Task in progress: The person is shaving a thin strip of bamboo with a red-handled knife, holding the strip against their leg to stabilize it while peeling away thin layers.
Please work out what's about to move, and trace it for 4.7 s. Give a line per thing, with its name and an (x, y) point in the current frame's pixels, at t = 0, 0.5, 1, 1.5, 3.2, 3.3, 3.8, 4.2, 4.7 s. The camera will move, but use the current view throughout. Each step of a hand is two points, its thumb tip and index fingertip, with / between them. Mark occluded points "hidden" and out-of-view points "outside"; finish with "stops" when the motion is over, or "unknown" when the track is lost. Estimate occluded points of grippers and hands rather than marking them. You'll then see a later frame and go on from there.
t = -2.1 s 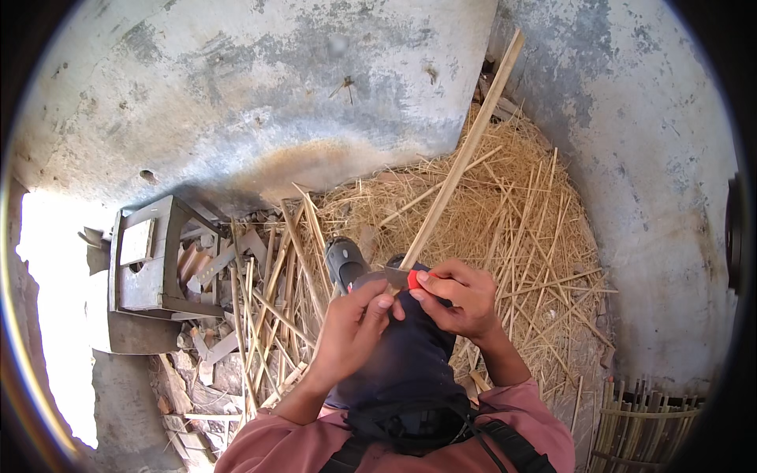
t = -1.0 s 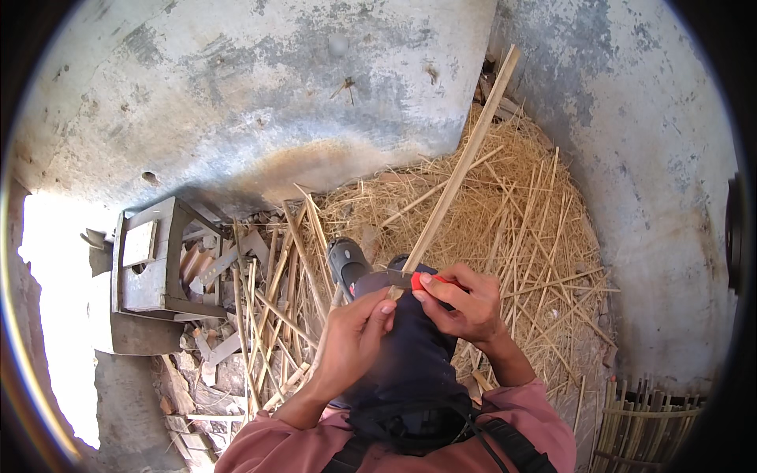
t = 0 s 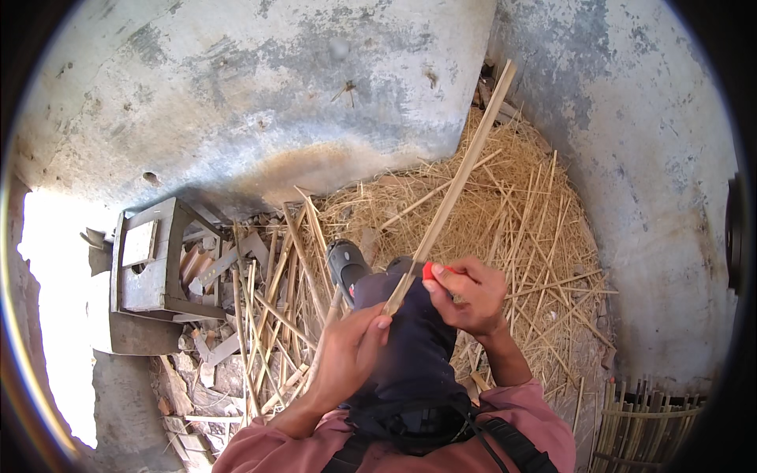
red-handled knife: (431, 271) (448, 237) (461, 210) (469, 199) (452, 332) (453, 333) (449, 340) (451, 344) (468, 335)
thin flat bamboo strip: (447, 203) (424, 241) (417, 259) (413, 268) (404, 364) (405, 364) (402, 375) stops
left hand: (383, 315)/(395, 303) (367, 343)/(379, 335) (359, 358)/(373, 349) (358, 370)/(364, 374) (398, 376)/(394, 383) (399, 376)/(395, 384) (399, 385)/(397, 393) (401, 389)/(399, 394) (414, 373)/(418, 376)
right hand: (427, 280)/(431, 268) (446, 243)/(452, 233) (456, 216)/(461, 207) (462, 203)/(468, 194) (443, 341)/(452, 325) (443, 343)/(452, 326) (442, 351)/(451, 333) (444, 353)/(452, 338) (462, 346)/(469, 327)

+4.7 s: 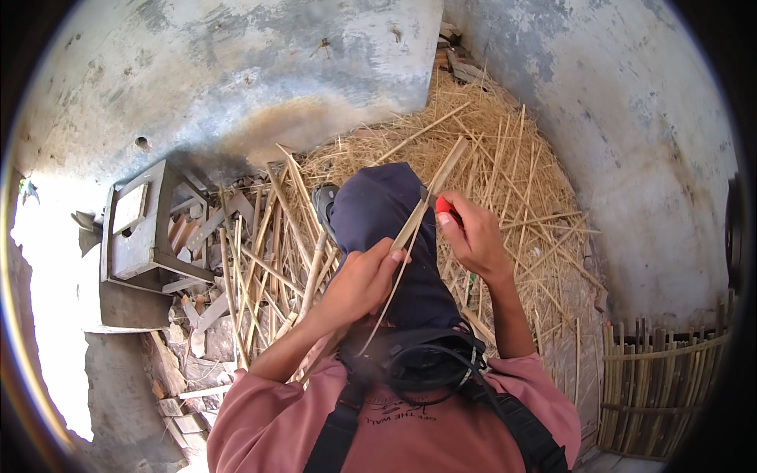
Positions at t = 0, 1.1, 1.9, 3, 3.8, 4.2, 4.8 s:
red-handled knife: (442, 207) (451, 220) (440, 230) (464, 247) (526, 231) (489, 259) (471, 247)
thin flat bamboo strip: (388, 260) (389, 260) (352, 258) (332, 277) (281, 237) (270, 200) (219, 167)
left hand: (396, 252)/(401, 262) (401, 258)/(405, 267) (371, 255)/(358, 262) (356, 277)/(346, 279) (288, 232)/(282, 246) (273, 199)/(275, 206) (229, 161)/(226, 148)
right hand: (438, 216)/(443, 201) (444, 218)/(441, 226) (440, 231)/(438, 252) (465, 246)/(459, 265) (524, 219)/(517, 235) (481, 263)/(485, 267) (464, 249)/(469, 249)

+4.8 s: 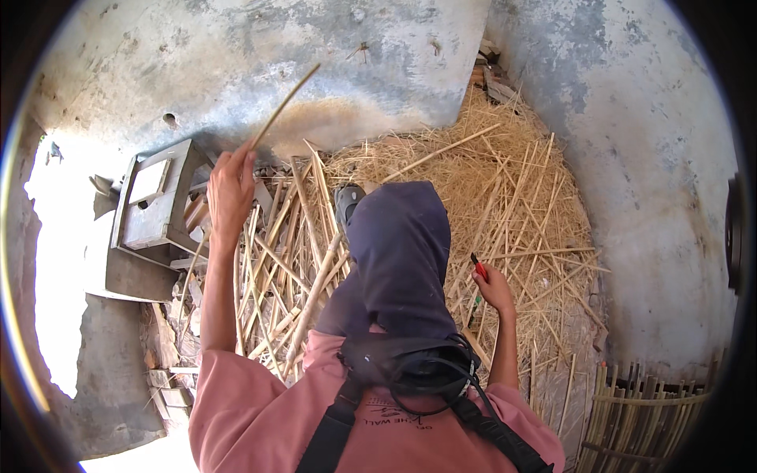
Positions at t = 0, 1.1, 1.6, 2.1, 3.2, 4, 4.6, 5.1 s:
red-handled knife: (480, 270) (534, 268) (504, 318) (488, 309) (493, 286) (484, 208) (484, 281) (482, 281)
thin flat bamboo strip: (242, 160) (544, 197) hidden hidden hidden hidden hidden hidden
narrow bamboo slat: hidden hidden hidden hidden (301, 237) (292, 106) (308, 166) (308, 166)
left hand: (253, 155)/(251, 141) (419, 115)/(424, 95) (317, 319)/(302, 309) (307, 326)/(304, 320) (307, 165)/(303, 151) (240, 122)/(230, 108) (283, 336)/(271, 339) (272, 331)/(270, 335)
right hand: (473, 271)/(478, 271) (527, 259)/(523, 263) (497, 316)/(498, 319) (479, 308)/(482, 314) (488, 288)/(489, 284) (467, 206)/(467, 197) (479, 289)/(480, 284) (476, 287)/(476, 281)

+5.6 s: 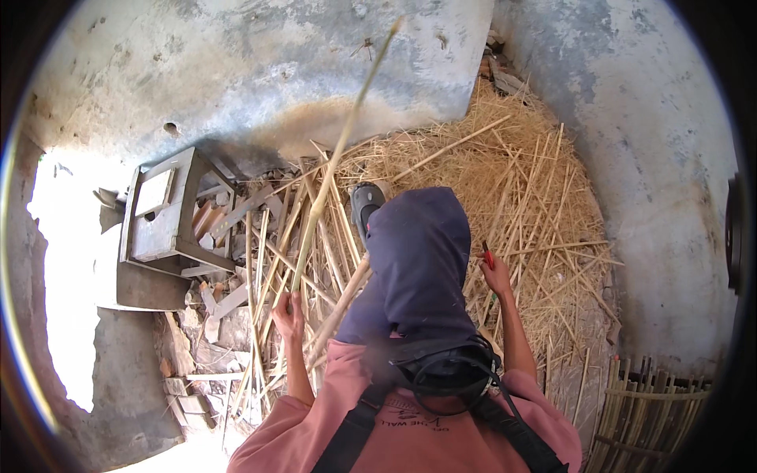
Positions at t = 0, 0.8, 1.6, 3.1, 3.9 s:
red-handled knife: (488, 258) (534, 232) (573, 257) (523, 275) (517, 259)
greenish bamboo strip: (319, 201) (357, 193) (558, 220) hidden hidden
thick split bamboo piece: (337, 310) (337, 310) (342, 308) (316, 273) (303, 240)
left hand: (294, 292)/(295, 300) (366, 186)/(351, 179) (337, 336)/(316, 321) (306, 288)/(306, 292) (303, 264)/(290, 264)
right hand: (481, 261)/(480, 254) (521, 222)/(521, 206) (569, 259)/(573, 255) (517, 280)/(518, 274) (509, 264)/(510, 256)

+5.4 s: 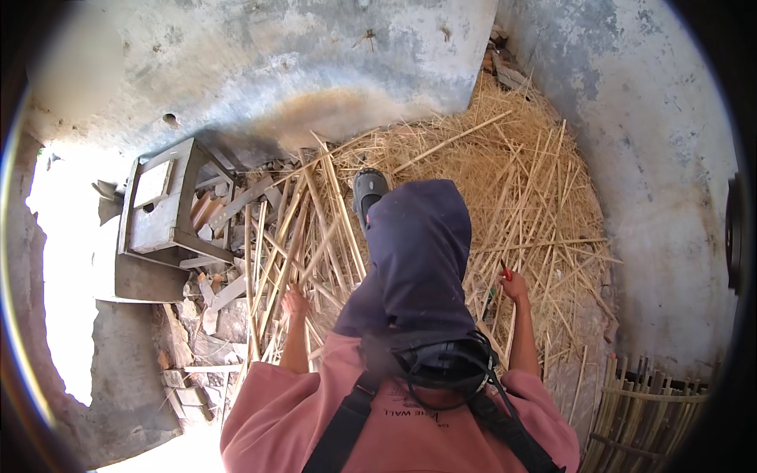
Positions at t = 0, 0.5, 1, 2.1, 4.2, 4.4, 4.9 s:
red-handled knife: (506, 273) (503, 259) (504, 239) (545, 199) (576, 193) (572, 194) (549, 213)
wide pale bamboo strip: (300, 266) (299, 221) (328, 168) (485, 195) (477, 203) (507, 208) (482, 185)
left hand: (302, 292)/(298, 287) (291, 242)/(294, 238) (312, 200)/(323, 197) (386, 231)/(387, 194) (394, 251)/(373, 194) (448, 262)/(429, 179) (434, 230)/(441, 229)
right hand: (499, 279)/(501, 274) (496, 265)/(496, 258) (493, 241)/(490, 234) (529, 170)/(516, 166) (594, 168)/(577, 159) (591, 166)/(569, 157) (556, 204)/(532, 178)

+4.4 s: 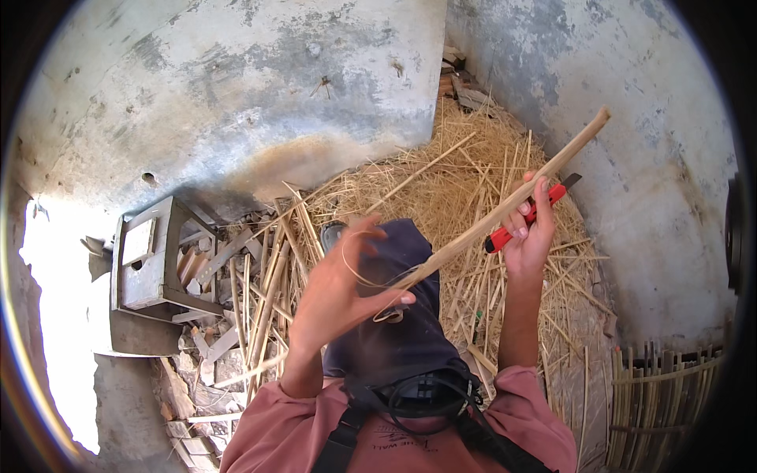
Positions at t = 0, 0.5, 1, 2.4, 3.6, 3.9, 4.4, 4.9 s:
red-handled knife: (532, 213) (512, 236) (470, 259) (439, 268) (492, 196) (547, 192) (440, 268) (451, 254)
wide pale bamboo strip: (467, 239) (438, 221) (438, 206) (449, 220) (429, 235) (417, 237) (441, 208) (445, 226)
left hand: (411, 302)/(382, 225) (395, 272)/(404, 270) (393, 278)/(396, 255) (425, 288)/(403, 285) (399, 297)/(378, 306) (384, 303)/(366, 309) (402, 284)/(394, 282) (410, 289)/(398, 296)
right hand: (549, 181)/(525, 176) (516, 226)/(490, 205) (456, 266)/(447, 241) (431, 280)/(437, 254) (490, 206)/(492, 191) (550, 197)/(541, 187) (430, 282)/(437, 258) (441, 261)/(448, 242)

